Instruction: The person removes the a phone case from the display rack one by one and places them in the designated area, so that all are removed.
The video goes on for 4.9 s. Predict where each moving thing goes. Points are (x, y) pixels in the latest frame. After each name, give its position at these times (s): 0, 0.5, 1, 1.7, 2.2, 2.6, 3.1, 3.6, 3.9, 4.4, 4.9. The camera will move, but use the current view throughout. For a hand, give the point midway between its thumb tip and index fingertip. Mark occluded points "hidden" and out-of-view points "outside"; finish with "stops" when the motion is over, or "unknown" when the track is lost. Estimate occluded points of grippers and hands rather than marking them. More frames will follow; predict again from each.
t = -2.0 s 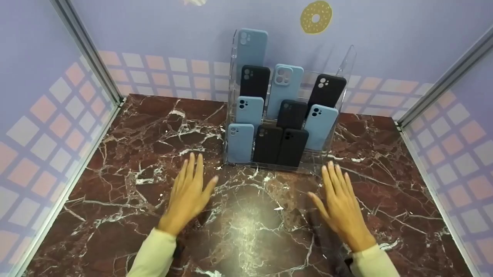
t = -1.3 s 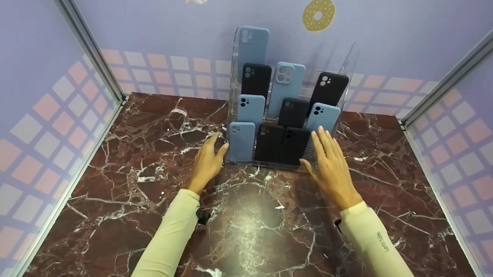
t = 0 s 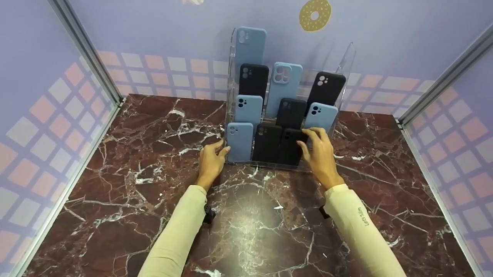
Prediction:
black phone case: (291, 148) (291, 148) (297, 144) (282, 163) (259, 188) (247, 190) (240, 192) stops
right hand: (298, 132) (301, 132) (310, 129) (292, 144) (268, 163) (255, 164) (246, 166) (246, 166) (246, 167) (250, 165) (273, 134)

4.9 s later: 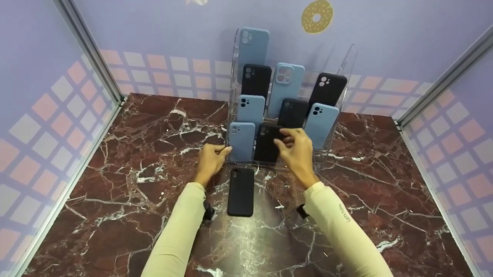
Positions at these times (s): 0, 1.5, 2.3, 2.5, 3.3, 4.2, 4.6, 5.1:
black phone case: (267, 143) (268, 144) (278, 135) (278, 145) (273, 182) (268, 192) stops
right hand: (275, 133) (278, 126) (292, 117) (290, 125) (282, 156) (274, 165) stops

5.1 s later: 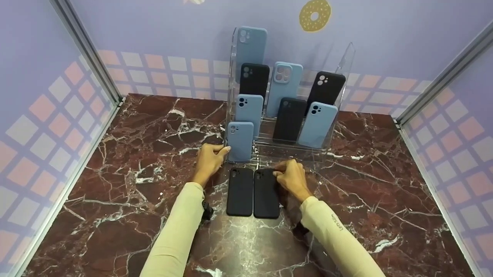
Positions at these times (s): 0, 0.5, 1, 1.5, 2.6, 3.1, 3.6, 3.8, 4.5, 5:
light blue phone case: (240, 142) (240, 142) (240, 142) (240, 142) (243, 140) (249, 130) (278, 145) (289, 154) (299, 180) (295, 191)
right hand: (271, 166) (272, 165) (259, 146) (248, 125) (251, 123) (262, 113) (289, 125) (299, 132) (307, 155) (303, 165)

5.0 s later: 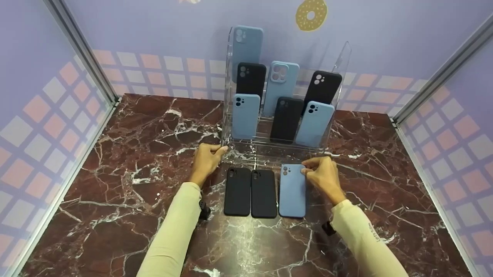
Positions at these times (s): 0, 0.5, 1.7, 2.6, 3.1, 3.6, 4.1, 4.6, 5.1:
light blue phone case: (315, 124) (315, 124) (315, 124) (315, 124) (314, 124) (313, 126) (313, 126) (321, 117) (322, 112)
right hand: (300, 164) (296, 166) (294, 170) (322, 120) (327, 105) (327, 106) (329, 108) (339, 101) (345, 96)

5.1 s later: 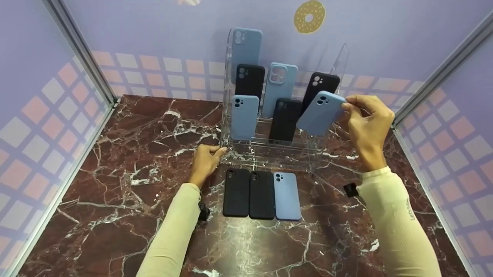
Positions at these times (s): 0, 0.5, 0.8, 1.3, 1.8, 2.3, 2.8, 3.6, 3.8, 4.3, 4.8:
light blue phone case: (320, 113) (322, 139) (323, 158) (323, 181) (320, 191) (315, 195) (311, 197) stops
right hand: (343, 97) (341, 121) (337, 138) (332, 157) (328, 164) (321, 167) (315, 170) (312, 171) (312, 172) (319, 165) (320, 144)

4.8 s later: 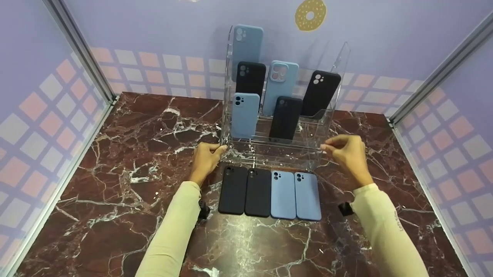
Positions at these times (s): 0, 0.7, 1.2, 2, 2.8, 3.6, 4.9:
black phone case: (286, 118) (286, 118) (286, 118) (286, 121) (297, 115) (337, 150) (334, 195)
right hand: (320, 142) (305, 111) (296, 102) (299, 104) (316, 98) (350, 126) (338, 168)

